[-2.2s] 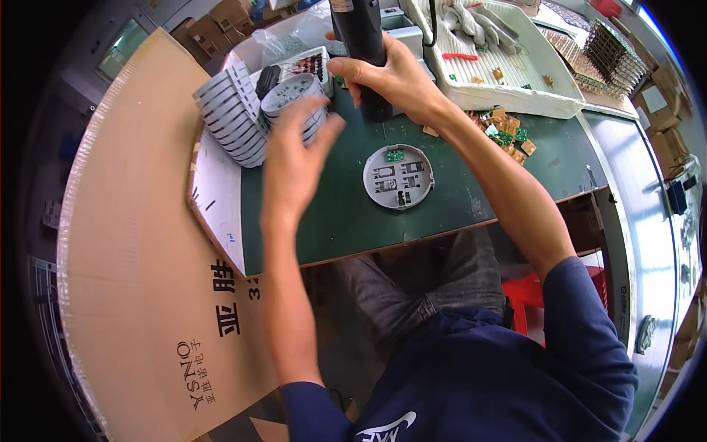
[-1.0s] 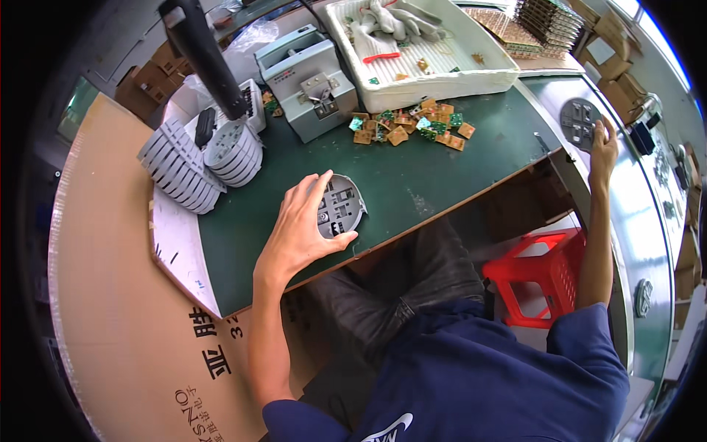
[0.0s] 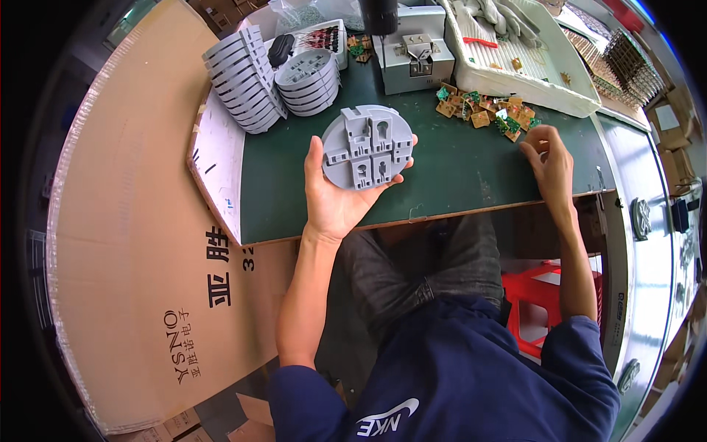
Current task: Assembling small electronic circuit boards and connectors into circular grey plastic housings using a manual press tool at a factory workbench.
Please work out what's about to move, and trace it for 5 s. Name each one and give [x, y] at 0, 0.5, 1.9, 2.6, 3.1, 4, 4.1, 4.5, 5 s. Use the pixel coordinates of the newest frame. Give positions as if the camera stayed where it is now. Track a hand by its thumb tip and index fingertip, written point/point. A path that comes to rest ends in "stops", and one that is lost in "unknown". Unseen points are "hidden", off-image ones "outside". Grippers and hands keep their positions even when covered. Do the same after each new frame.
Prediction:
round grey plastic housing: [367, 147] [327, 204] hidden hidden hidden hidden hidden hidden hidden
round grey plastic housing: [304, 69] [304, 69] [304, 67] [283, 166] [337, 172] [291, 377] [284, 417] hidden hidden
small green and tan circuit board: [535, 139] hidden [486, 144] [490, 140] [482, 141] [494, 134] stops
left hand: [306, 131]/[383, 117] [279, 203]/[352, 167] [335, 82]/[310, 47] [233, 151]/[299, 125] [280, 156]/[361, 133] [279, 393]/[277, 369] [283, 439]/[268, 420] [266, 420]/[271, 394] [245, 26]/[229, 37]
right hand: [522, 145]/[528, 136] [493, 133]/[487, 121] [482, 155]/[477, 130] [485, 153]/[484, 130] [484, 152]/[483, 129] [500, 137]/[496, 119] [495, 137]/[490, 119] [494, 138]/[492, 121] [488, 147]/[485, 129]

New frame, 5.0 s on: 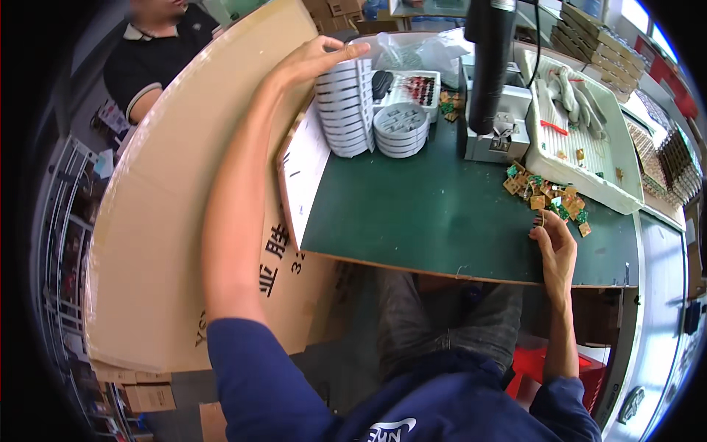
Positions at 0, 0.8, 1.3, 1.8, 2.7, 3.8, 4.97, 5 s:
round grey plastic housing: [342, 55] [414, 176] [451, 224] [460, 228] [448, 213] [471, 213] stops
small green and tan circuit board: [540, 219] [537, 219] [538, 219] [535, 218] [534, 219] [513, 228] [500, 216] [500, 209]
left hand: [364, 59]/[342, 59] [425, 204]/[403, 128] [458, 269]/[437, 182] [454, 261]/[466, 186] [399, 187]/[467, 188] [506, 239]/[498, 213] [488, 242]/[479, 207] [487, 240]/[470, 198]
right hand: [537, 228]/[539, 211] [535, 229]/[537, 211] [533, 230]/[538, 211] [532, 229]/[536, 211] [529, 230]/[534, 210] [509, 242]/[511, 217] [501, 230]/[495, 210] [499, 222]/[495, 203]

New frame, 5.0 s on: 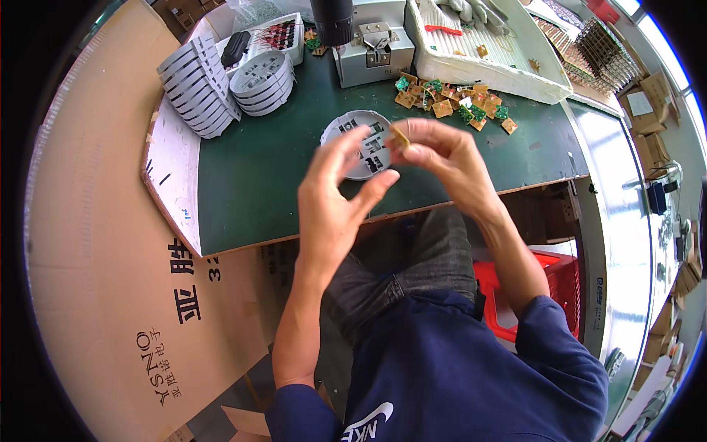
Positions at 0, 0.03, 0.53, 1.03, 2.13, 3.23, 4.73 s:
black electric screwdriver: [333, 20] [333, 20] [333, 20] [333, 20] outside [330, 34] outside
round grey plastic housing: [358, 145] [361, 144] [362, 146] [360, 144] [361, 143] [359, 141] [536, 130]
round grey plastic housing: [260, 73] [260, 73] [260, 73] [260, 73] [260, 73] [260, 73] [308, 120]
small green and tan circuit board: [398, 136] [395, 129] [349, 122] [351, 125] [351, 125] [351, 125] hidden
left hand: [392, 171]/[367, 134] [390, 170]/[353, 128] [391, 170]/[335, 121] [392, 170]/[343, 128] [391, 174]/[340, 132] [391, 174]/[343, 128] [323, 156]/[285, 81]
right hand: [404, 153]/[391, 132] [399, 144]/[389, 123] [357, 130]/[348, 111] [362, 105]/[353, 81] outside [288, 49]/[302, 36] [528, 154]/[530, 132]

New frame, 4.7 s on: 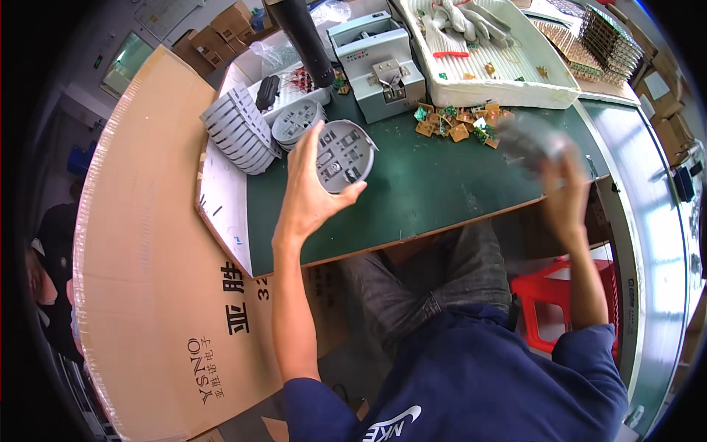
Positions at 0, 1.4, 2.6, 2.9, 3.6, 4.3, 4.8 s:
round grey plastic housing: [532, 144] [619, 274] stops
round grey plastic housing: [341, 156] [396, 182] [388, 182] [388, 182] [388, 182] [398, 183] [397, 183]
small green and tan circuit board: hidden [493, 129] [438, 156] [442, 161] [432, 156] [388, 160] [382, 163]
left hand: [358, 186]/[318, 122] [414, 207]/[395, 163] [438, 168]/[432, 149] [431, 172]/[422, 154] [411, 182]/[393, 158] [425, 207]/[375, 160] [421, 207]/[375, 164]
right hand: [545, 164]/[544, 142] [486, 137]/[491, 117] [448, 172]/[434, 147] [448, 169]/[427, 149] [433, 173]/[424, 148] [399, 164]/[384, 150] [395, 166]/[391, 156]

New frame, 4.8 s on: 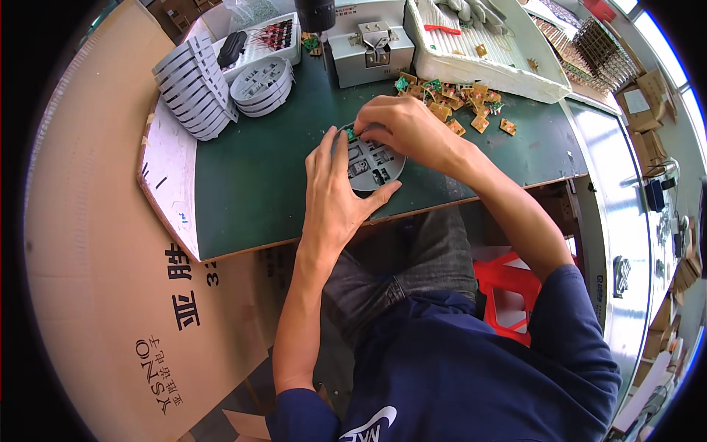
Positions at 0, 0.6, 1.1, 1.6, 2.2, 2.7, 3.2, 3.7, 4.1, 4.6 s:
black electric screwdriver: [316, 14] [316, 14] [316, 14] [316, 14] [316, 14] [316, 14] outside outside [378, 33] [360, 40]
small green and tan circuit board: [351, 134] [352, 133] [359, 136] [363, 126] [358, 134] [361, 134] stops
left hand: [391, 185]/[343, 134] [395, 187]/[339, 131] [358, 153]/[348, 140] [367, 159]/[345, 135] [401, 180]/[344, 129] stops
right hand: [366, 138]/[362, 127] [368, 138]/[362, 129] [369, 146]/[352, 125] [374, 136]/[360, 116] [371, 139]/[357, 121] [379, 135]/[366, 120] outside outside [335, 19]/[346, 18] [316, 40]/[332, 31]

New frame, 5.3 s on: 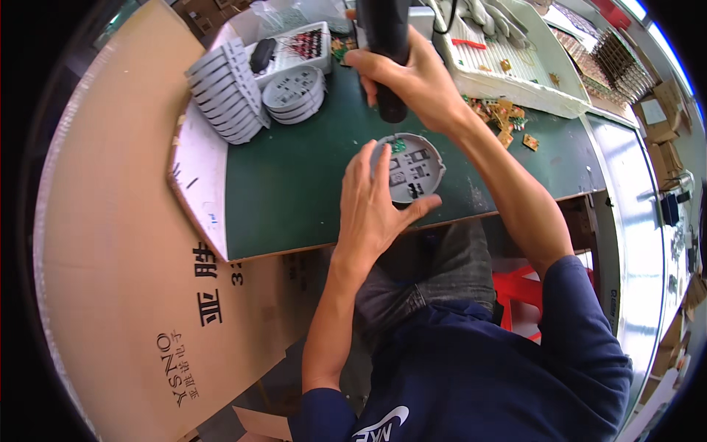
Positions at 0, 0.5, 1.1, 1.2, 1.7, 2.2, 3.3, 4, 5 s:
black electric screwdriver: [387, 46] [364, 22] stops
round grey plastic housing: [407, 168] [404, 172] [601, 158] [625, 182] [637, 230] stops
round grey plastic housing: [292, 88] [295, 89] [339, 146] [345, 154] [349, 154] [389, 173] stops
small green and tan circuit board: hidden hidden hidden hidden hidden hidden [438, 162] [443, 172] [385, 146]
left hand: [426, 194]/[380, 144] [324, 103]/[282, 82] [356, 174]/[315, 112] [332, 167]/[343, 121] [281, 147]/[366, 116] [417, 201]/[384, 145] [425, 163]/[430, 147] [430, 181]/[429, 166] [418, 194]/[372, 149]
right hand: [346, 61]/[346, 36] [406, 180]/[405, 118] [607, 163]/[613, 153] [637, 190]/[639, 188] [580, 155]/[579, 131] [471, 144]/[471, 112] [437, 181]/[437, 144] [441, 186]/[427, 156] [396, 152]/[389, 137]

